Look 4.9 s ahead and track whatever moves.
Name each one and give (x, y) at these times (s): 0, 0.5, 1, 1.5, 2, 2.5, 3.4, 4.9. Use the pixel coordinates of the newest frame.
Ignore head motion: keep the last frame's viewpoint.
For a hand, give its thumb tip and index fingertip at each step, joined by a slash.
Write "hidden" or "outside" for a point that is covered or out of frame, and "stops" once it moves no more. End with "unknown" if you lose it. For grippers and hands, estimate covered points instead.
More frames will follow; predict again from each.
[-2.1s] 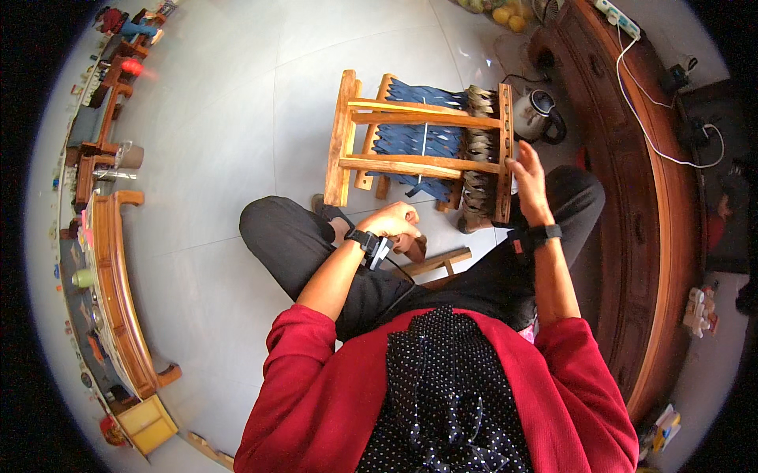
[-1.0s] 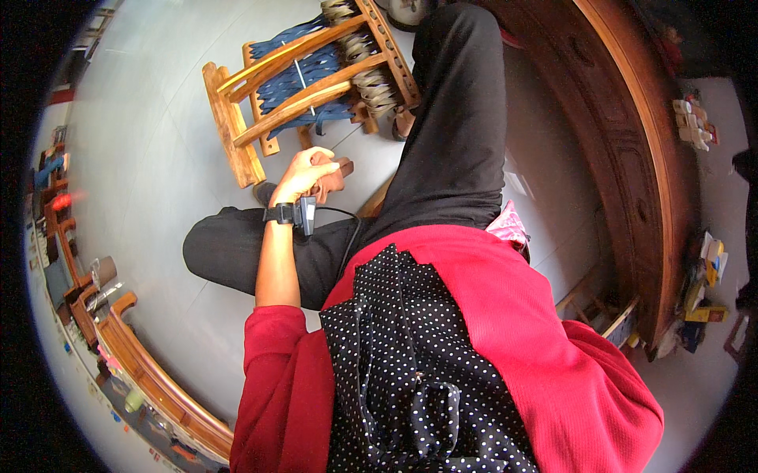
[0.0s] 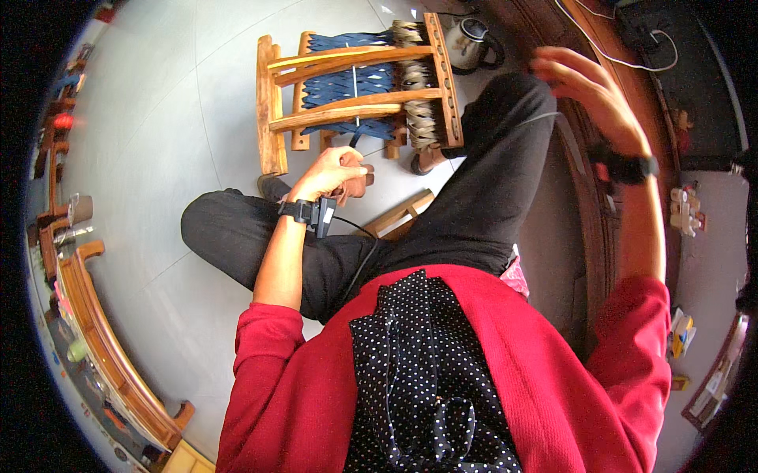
wooden folding stool with woven straps: (359, 88) (356, 87) (374, 76) (362, 82) stops
brown cloth: (355, 182) (353, 188) (341, 186) (312, 167) (275, 100) (338, 122) (317, 104) (343, 105)
left hand: (364, 170)/(359, 166) (360, 172)/(357, 167) (339, 166)/(339, 166) (310, 162)/(303, 145) (276, 101)/(252, 89) (325, 113)/(318, 98) (336, 105)/(323, 96) (343, 122)/(335, 100)
right hand: (559, 75)/(542, 65) (437, 106)/(427, 112) (429, 119)/(425, 118) (421, 124)/(425, 115) (419, 125)/(425, 118) (421, 127)/(426, 117) (421, 125)/(426, 116) (418, 121)/(424, 116)

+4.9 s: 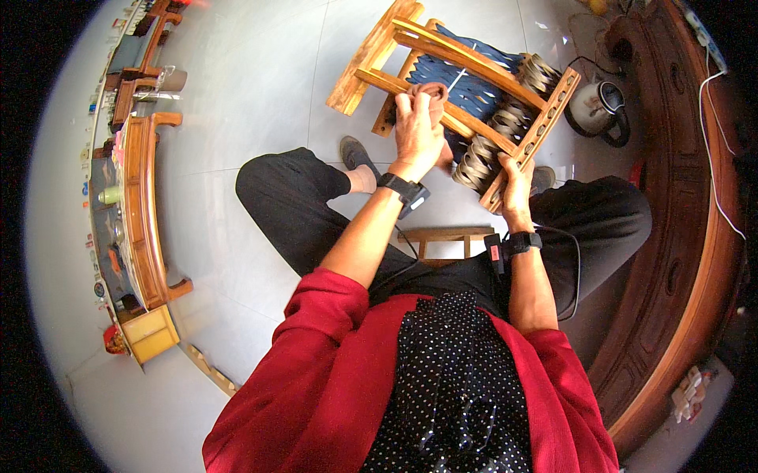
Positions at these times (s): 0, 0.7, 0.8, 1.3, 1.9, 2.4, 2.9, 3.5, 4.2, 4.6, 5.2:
brown cloth: (434, 104) (408, 102) (379, 99) (407, 94) (453, 112) (453, 106) (441, 124) (463, 108) (512, 137) (513, 141) (475, 123)
left hand: (427, 121)/(427, 96) (394, 103)/(395, 81) (373, 87)/(368, 67) (406, 90)/(398, 74) (455, 100)/(452, 95) (445, 108)/(441, 90) (440, 99)/(436, 92) (471, 116)/(468, 105) (508, 149)/(507, 146) (515, 146)/(515, 141) (470, 102)/(463, 84)
right hand: (501, 153)/(512, 150) (499, 155)/(512, 151) (498, 155)/(512, 151) (503, 151)/(512, 146) (513, 143)/(512, 142) (514, 144)/(511, 145) (526, 145)/(512, 146) stops

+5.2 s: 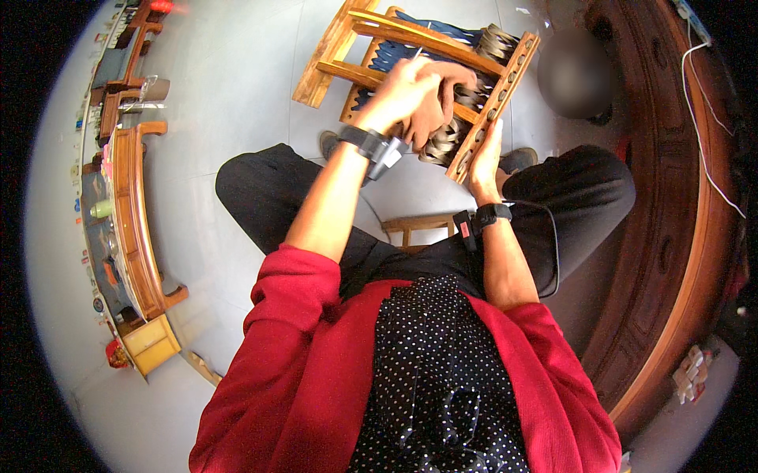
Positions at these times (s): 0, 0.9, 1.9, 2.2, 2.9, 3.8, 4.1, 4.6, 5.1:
brown cloth: (438, 99) (454, 102) (435, 100) (419, 91) (449, 105) (390, 140) (360, 157) (353, 175) (338, 175)
left hand: (431, 79)/(423, 62) (464, 112)/(466, 95) (425, 126)/(429, 107) (423, 120)/(424, 109) (449, 144)/(455, 133) (394, 138)/(389, 126) (349, 153)/(349, 111) (356, 172)/(347, 152) (333, 176)/(335, 160)
right hand: (498, 122)/(477, 121) (500, 123)/(478, 120) (502, 122)/(483, 120) (501, 122)/(484, 120) (501, 121)/(482, 118) (493, 114)/(482, 111) (467, 122)/(472, 114) (470, 117)/(473, 123) (483, 118)/(487, 129)

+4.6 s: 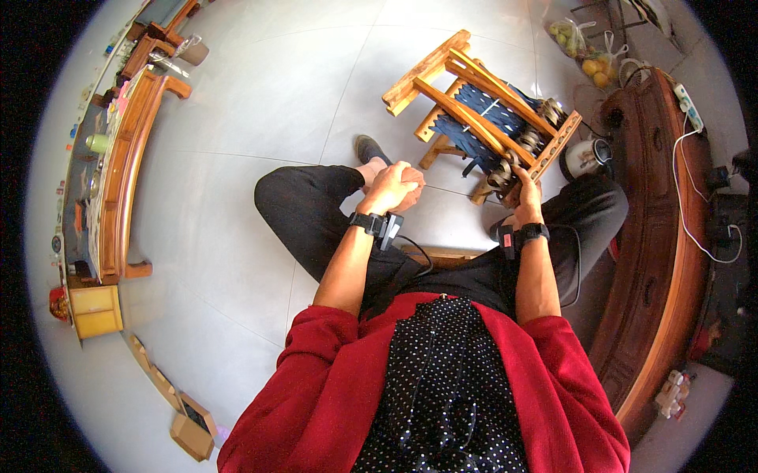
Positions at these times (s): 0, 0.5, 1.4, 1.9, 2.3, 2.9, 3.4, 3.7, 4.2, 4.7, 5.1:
wooden folding stool with woven straps: (486, 116) (489, 114) (491, 125) (491, 125) (491, 131) (491, 132) (490, 133) (487, 131) (488, 128) stops
brown cloth: (409, 187) (397, 182) (441, 201) (356, 127) (412, 120) (420, 100) (436, 58) (424, 93) (411, 125) (409, 117) (387, 138)
left hand: (415, 185)/(407, 165) (394, 181)/(397, 168) (437, 196)/(433, 180) (366, 108)/(361, 102) (412, 123)/(413, 107) (419, 107)/(421, 91) (435, 64)/(434, 50) (423, 99)/(423, 86) (409, 130)/(411, 116) (408, 121)/(410, 111) (389, 148)/(389, 132)
right hand: (519, 165)/(518, 170) (525, 168)/(526, 177) (545, 161)/(565, 142) (477, 133)/(485, 132) (479, 132)/(486, 144) (478, 138)/(485, 148) (479, 139)/(486, 149) (478, 135)/(486, 146) (478, 131)/(486, 142) (480, 125)/(486, 136) (479, 125)/(486, 137)

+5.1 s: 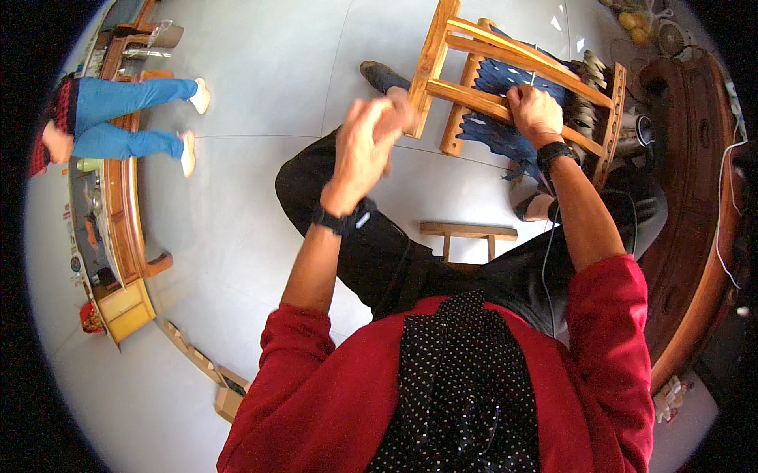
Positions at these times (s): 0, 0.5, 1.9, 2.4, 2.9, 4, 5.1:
wooden folding stool with woven straps: (523, 83) (522, 82) (515, 92) stops
brown cloth: (396, 118) (401, 138) (439, 76) (435, 78) (390, 64) (411, 138) (420, 73)
left hand: (400, 131)/(398, 110) (398, 145)/(398, 122) (430, 79)/(436, 67) (428, 84)/(430, 68) (434, 82)/(428, 81) (409, 147)/(402, 128) (434, 51)/(416, 16)
right hand: (511, 87)/(519, 100) (510, 90)/(518, 101) (503, 88)/(507, 102) (499, 91)/(502, 103) stops

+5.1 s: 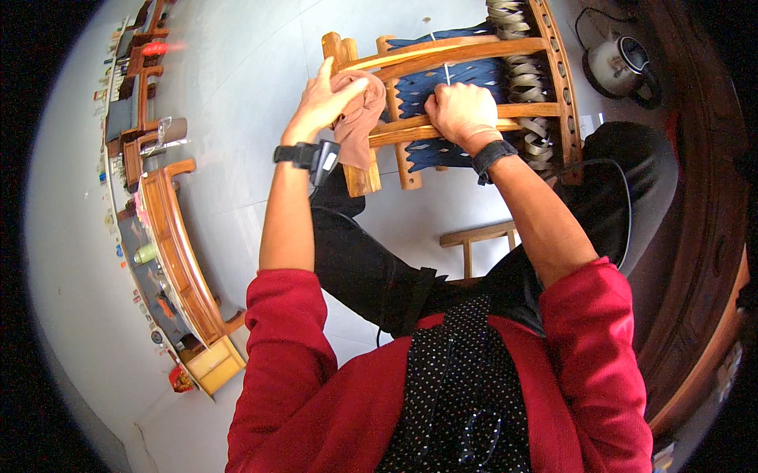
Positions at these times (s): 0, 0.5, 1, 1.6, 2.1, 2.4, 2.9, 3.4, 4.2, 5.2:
brown cloth: (359, 112) (361, 112) (364, 113) (366, 114) (355, 111) (366, 112) (361, 173) (379, 188) (380, 157) (389, 242)
left hand: (359, 88)/(331, 62) (352, 77)/(325, 64) (347, 74)/(335, 72) (353, 77)/(333, 71) (334, 79)/(323, 80) (365, 131)/(363, 106) (355, 196)/(355, 174) (373, 207)/(373, 187) (372, 182)/(376, 167) (377, 234)/(376, 215)

